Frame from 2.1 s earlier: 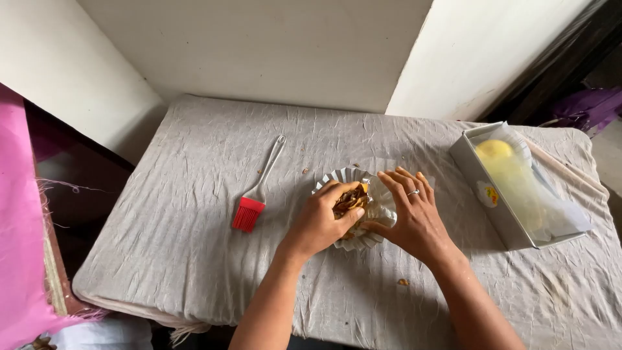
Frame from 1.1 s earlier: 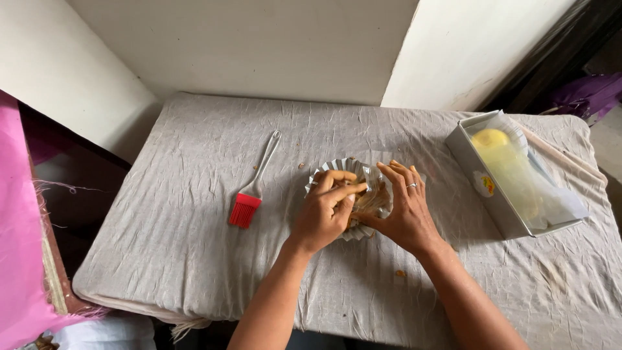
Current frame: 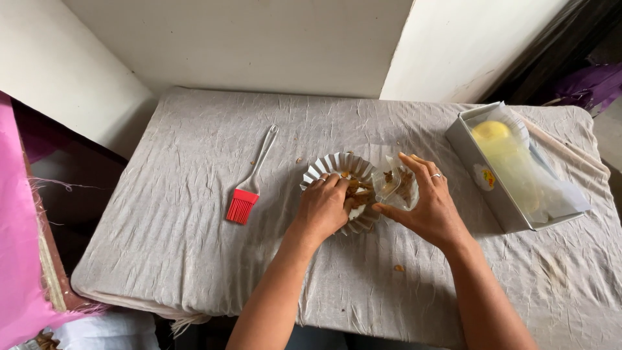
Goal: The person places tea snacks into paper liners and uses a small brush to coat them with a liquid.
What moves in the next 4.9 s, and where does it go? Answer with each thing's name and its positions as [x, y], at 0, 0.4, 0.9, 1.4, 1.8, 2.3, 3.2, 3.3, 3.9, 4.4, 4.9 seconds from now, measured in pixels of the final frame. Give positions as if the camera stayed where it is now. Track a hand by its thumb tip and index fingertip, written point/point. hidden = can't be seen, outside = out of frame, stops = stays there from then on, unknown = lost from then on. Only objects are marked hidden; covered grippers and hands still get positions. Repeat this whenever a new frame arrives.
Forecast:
clear plastic zip bag: [395, 185] [393, 187] [379, 192] [375, 190] [388, 189] [371, 162] [380, 171] [381, 174] [389, 189] [393, 194] [400, 184]
left hand: [353, 202]/[346, 186] [358, 197]/[355, 187] [363, 194]/[354, 168] [356, 184]/[358, 169] [383, 206]/[375, 186] [345, 178]/[350, 168] [355, 186]/[352, 175] [356, 187]/[354, 183] [384, 212]/[386, 199] [390, 214]/[391, 190] [333, 209]/[338, 193]
right hand: [377, 213]/[403, 158] [377, 214]/[400, 160] [367, 215]/[381, 160] [359, 213]/[384, 162] [368, 206]/[397, 161] [413, 171]/[411, 161] [407, 175]/[407, 182] [410, 180]/[410, 186] [367, 208]/[397, 159] [376, 213]/[392, 168] [385, 207]/[404, 157]

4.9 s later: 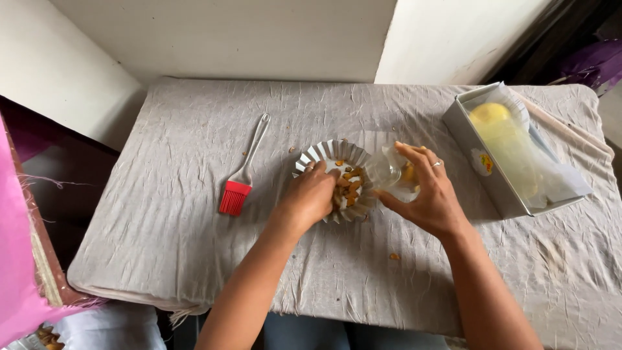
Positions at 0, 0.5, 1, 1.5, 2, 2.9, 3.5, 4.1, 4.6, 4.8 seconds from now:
clear plastic zip bag: [395, 174] [390, 177] [382, 178] [380, 177] [386, 173] [393, 171] [376, 176] [386, 169] [394, 170] [394, 173]
left hand: [328, 201]/[333, 184] [336, 199]/[346, 189] [347, 174]/[353, 157] [359, 175]/[363, 155] [365, 161]/[375, 156] [334, 196]/[340, 186] [349, 177]/[355, 153] [366, 162]/[384, 134] [397, 185]/[386, 158] [379, 177]/[380, 167]
right hand: [379, 198]/[398, 146] [376, 201]/[392, 151] [369, 199]/[387, 149] [361, 195]/[383, 147] [364, 193]/[398, 142] [375, 191]/[404, 141] [359, 200]/[379, 147] [361, 189]/[396, 142] [366, 186]/[407, 142] [375, 194]/[404, 140]

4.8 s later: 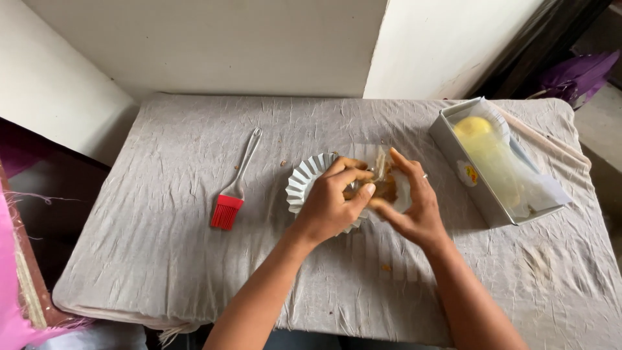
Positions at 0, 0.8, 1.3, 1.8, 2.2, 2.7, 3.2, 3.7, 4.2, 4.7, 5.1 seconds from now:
clear plastic zip bag: [385, 183] [394, 190] [391, 184] [384, 192] [384, 197] [373, 199] [376, 196] [375, 193] [382, 197] [377, 191] [390, 181]
left hand: [370, 187]/[371, 177] [384, 199]/[390, 181] [340, 205]/[337, 201] [325, 213]/[336, 202] [330, 204]/[336, 202] [346, 193]/[350, 185] [349, 184]/[369, 164] [358, 193]/[361, 170] [383, 217]/[382, 197] [380, 216]/[382, 197] [319, 224]/[326, 207]
right hand: [366, 204]/[393, 151] [400, 171]/[393, 175] [410, 167]/[405, 172] [398, 173]/[394, 177] [397, 175]/[391, 178] [370, 184]/[369, 182] [389, 174]/[380, 175] [386, 175]/[381, 165] [357, 206]/[386, 170] [357, 209]/[384, 154] [365, 196]/[409, 138]

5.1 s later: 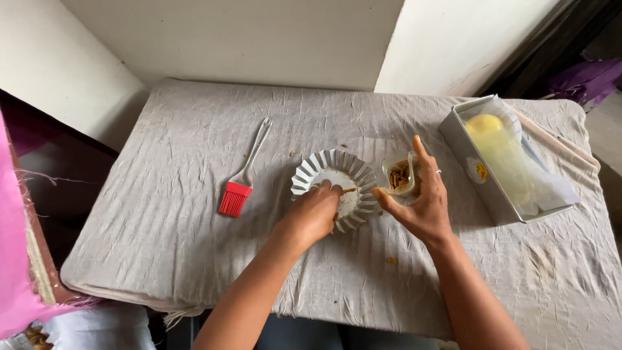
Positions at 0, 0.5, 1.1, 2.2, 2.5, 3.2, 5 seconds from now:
clear plastic zip bag: [399, 178] [394, 180] [387, 184] [383, 187] [390, 198] [386, 204] [380, 289]
left hand: [325, 218]/[332, 202] [335, 204]/[338, 201] [343, 206]/[350, 204] [376, 204]/[375, 178] [369, 190]/[375, 186] [368, 201]/[368, 198] [357, 296]/[348, 292]
right hand: [373, 192]/[421, 135] [368, 200]/[410, 140] [364, 206]/[399, 145] [361, 206]/[400, 149] [399, 180]/[390, 167] [381, 189]/[380, 182] [383, 314]/[379, 298]

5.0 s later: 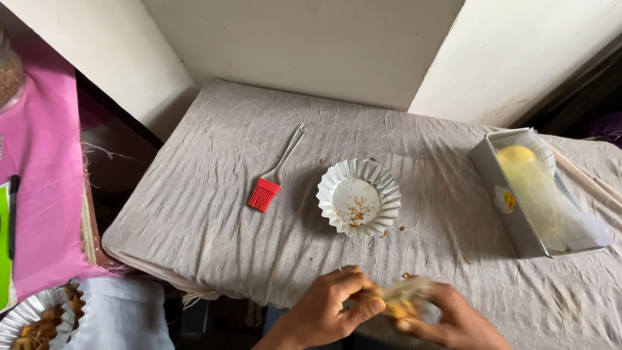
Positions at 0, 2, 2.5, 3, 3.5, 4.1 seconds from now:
red silicone brush with clear handle: [274, 173] [274, 173] [274, 173] [274, 173] [279, 171] [370, 212]
wide fluted metal tin: [359, 197] [359, 197] [359, 197] [359, 197] [375, 196] [446, 216]

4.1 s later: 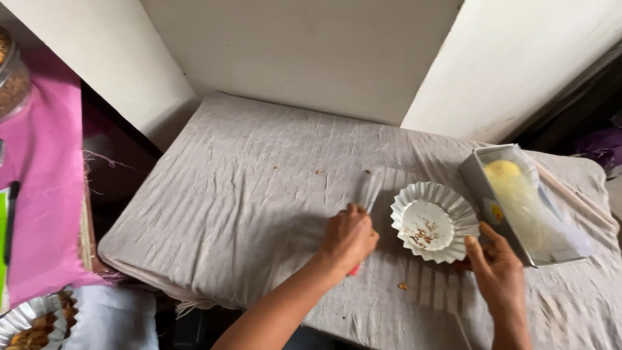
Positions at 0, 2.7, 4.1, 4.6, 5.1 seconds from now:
red silicone brush with clear handle: [363, 219] [318, 216] stops
wide fluted metal tin: [434, 222] [409, 244] [407, 245] stops
small fluted tin of dried slices: hidden outside [386, 144] stops
wide fluted tin of dried slices: [31, 327] [31, 327] [48, 321] [109, 265] [184, 196]
left hand: [363, 228]/[358, 224] [101, 342]/[100, 337] [110, 327]/[60, 320] unknown
right hand: [468, 238]/[483, 222] [447, 251]/[449, 230] [446, 256]/[448, 234] stops

